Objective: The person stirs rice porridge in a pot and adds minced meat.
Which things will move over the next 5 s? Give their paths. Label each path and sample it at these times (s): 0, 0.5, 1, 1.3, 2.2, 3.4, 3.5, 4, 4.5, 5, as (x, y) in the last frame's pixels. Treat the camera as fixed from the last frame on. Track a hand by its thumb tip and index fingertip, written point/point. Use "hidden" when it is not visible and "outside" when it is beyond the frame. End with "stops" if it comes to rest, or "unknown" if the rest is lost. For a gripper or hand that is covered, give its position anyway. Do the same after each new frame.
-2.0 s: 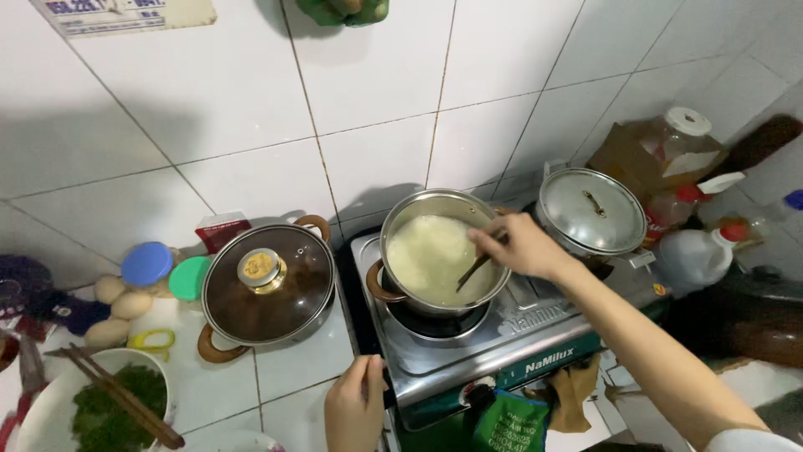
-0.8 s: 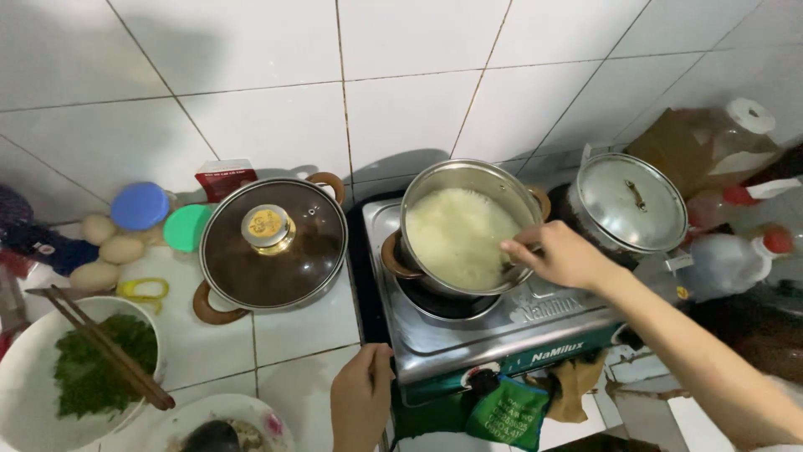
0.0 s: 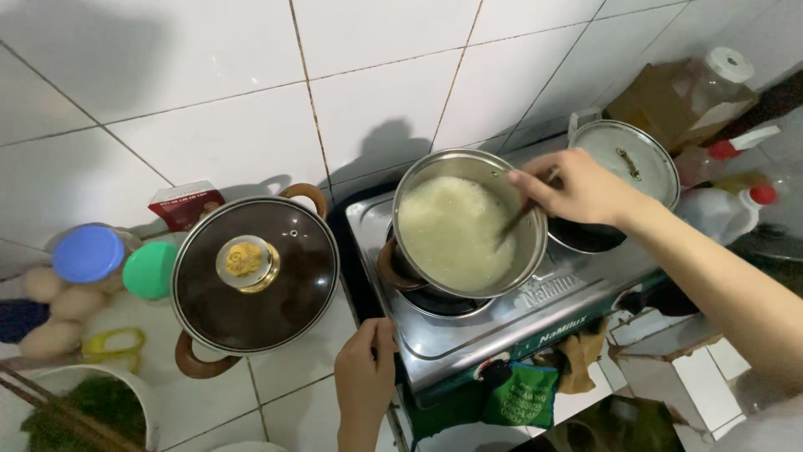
pair of dark wooden chopsticks: (522, 213) (517, 232) (462, 245) (532, 223) (427, 212) (484, 176) (442, 189) (518, 177) (521, 210) (454, 221)
left hand: (387, 322)/(391, 331) (380, 321)/(385, 333) (376, 327)/(381, 331) (377, 325)/(383, 332) (380, 328)/(386, 334) (388, 327)/(381, 332) (386, 327)/(380, 333) (373, 330)/(377, 334) (384, 332)/(376, 334) (377, 331)/(375, 336)
right hand: (511, 180)/(524, 199) (498, 222)/(509, 229) (460, 242)/(468, 250) (517, 203)/(522, 211) (424, 209)/(433, 214) (475, 163)/(482, 178) (439, 180)/(446, 190) (498, 156)/(508, 174) (509, 202)/(514, 207) (452, 232)/(461, 230)

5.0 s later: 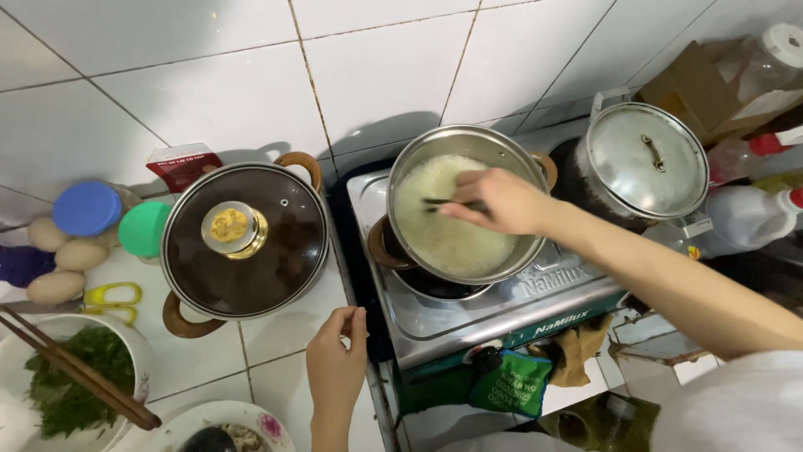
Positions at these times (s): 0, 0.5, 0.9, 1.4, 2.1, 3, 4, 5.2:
pair of dark wooden chopsticks: (449, 205) (418, 196) (526, 214) (504, 242) (494, 257) (479, 165) (497, 239) (451, 198)
left hand: (361, 311)/(360, 316) (360, 311)/(361, 317) (357, 311)/(358, 315) (358, 310)/(359, 315) (364, 309)/(366, 314) (366, 308)/(368, 314) (346, 305)/(349, 310) (355, 308)/(356, 312)
right hand: (445, 216)/(457, 214) (422, 203)/(432, 201) (516, 198)/(520, 204) (498, 248)/(497, 245) (492, 258)/(493, 255) (480, 136)/(486, 159) (485, 230)/(493, 236) (443, 200)/(454, 203)

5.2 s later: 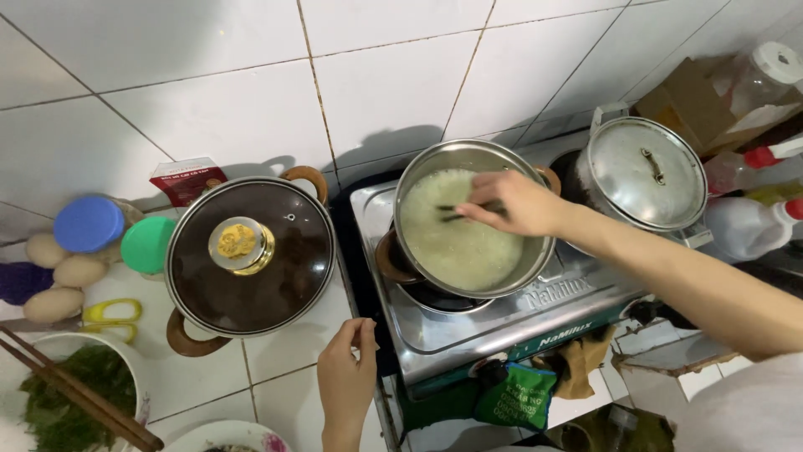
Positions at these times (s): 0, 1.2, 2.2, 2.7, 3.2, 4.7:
pair of dark wooden chopsticks: (465, 212) (438, 199) (528, 249) (456, 250) (445, 193) (470, 237)
right hand: (459, 215)/(468, 217) (439, 184)/(445, 193) (517, 245)/(523, 250) (454, 246)/(462, 252) (439, 194)/(444, 193) (467, 230)/(475, 248)

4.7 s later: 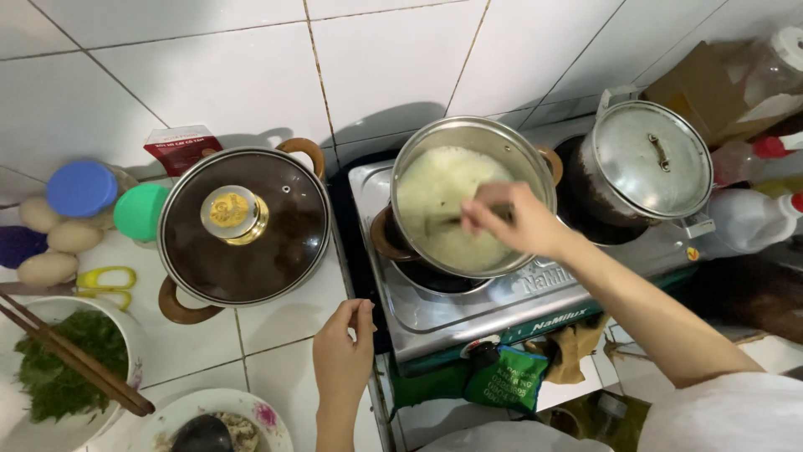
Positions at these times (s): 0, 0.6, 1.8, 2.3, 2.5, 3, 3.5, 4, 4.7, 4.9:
pair of dark wooden chopsticks: (467, 217) (514, 217) (445, 159) (531, 166) (425, 180) (512, 168) (532, 207) (482, 228) (496, 229) (513, 169)
right hand: (465, 210)/(471, 228) (503, 201)/(505, 212) (453, 141)/(452, 154) (503, 151)/(520, 173) (427, 167)/(432, 179) (509, 140)/(514, 155) (525, 199)/(522, 203) (470, 227)/(486, 235) (481, 221)/(496, 232) (493, 139)/(509, 165)

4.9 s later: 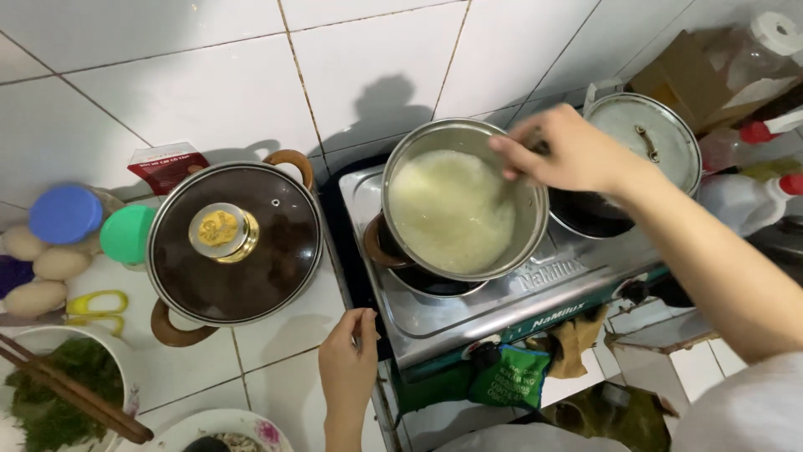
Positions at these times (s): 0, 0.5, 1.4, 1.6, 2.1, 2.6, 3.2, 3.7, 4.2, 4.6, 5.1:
pair of dark wooden chopsticks: (514, 176) (523, 214) (441, 175) (464, 203) (455, 154) (494, 167) (520, 173) (529, 203) (479, 186) (460, 160) (539, 188)
right hand: (494, 147)/(510, 171) (503, 212)/(510, 223) (441, 154)/(441, 169) (463, 210)/(474, 208) (457, 153)/(464, 156) (496, 162)/(502, 161) (510, 156)/(523, 168) (515, 185)/(528, 196) (468, 187)/(483, 189) (464, 141)/(468, 150) (521, 150)/(534, 169)

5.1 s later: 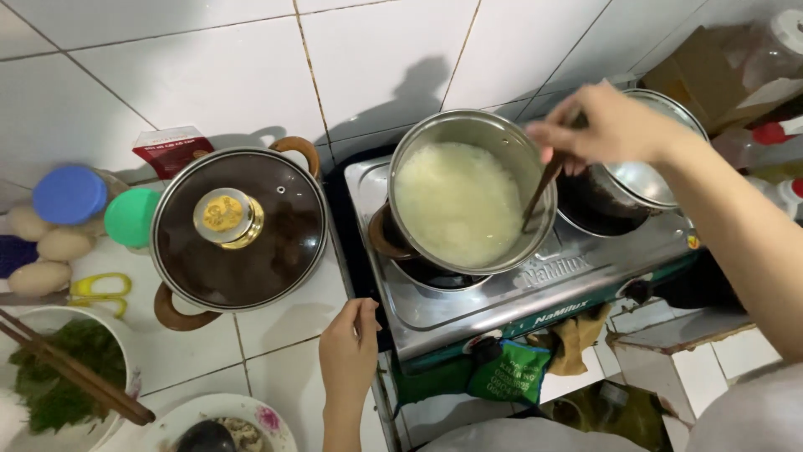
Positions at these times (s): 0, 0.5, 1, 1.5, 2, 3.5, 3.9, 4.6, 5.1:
pair of dark wooden chopsticks: (547, 178) (519, 219) (448, 197) (431, 186) (523, 180) (451, 206) (549, 190) (535, 183) (545, 207)
right hand: (530, 140)/(542, 160) (510, 211)/(513, 212) (446, 191)/(452, 199) (433, 177)/(441, 186) (524, 157)/(532, 179) (445, 196)/(455, 211) (542, 154)/(545, 172) (526, 163)/(534, 184) (534, 188)/(538, 202)

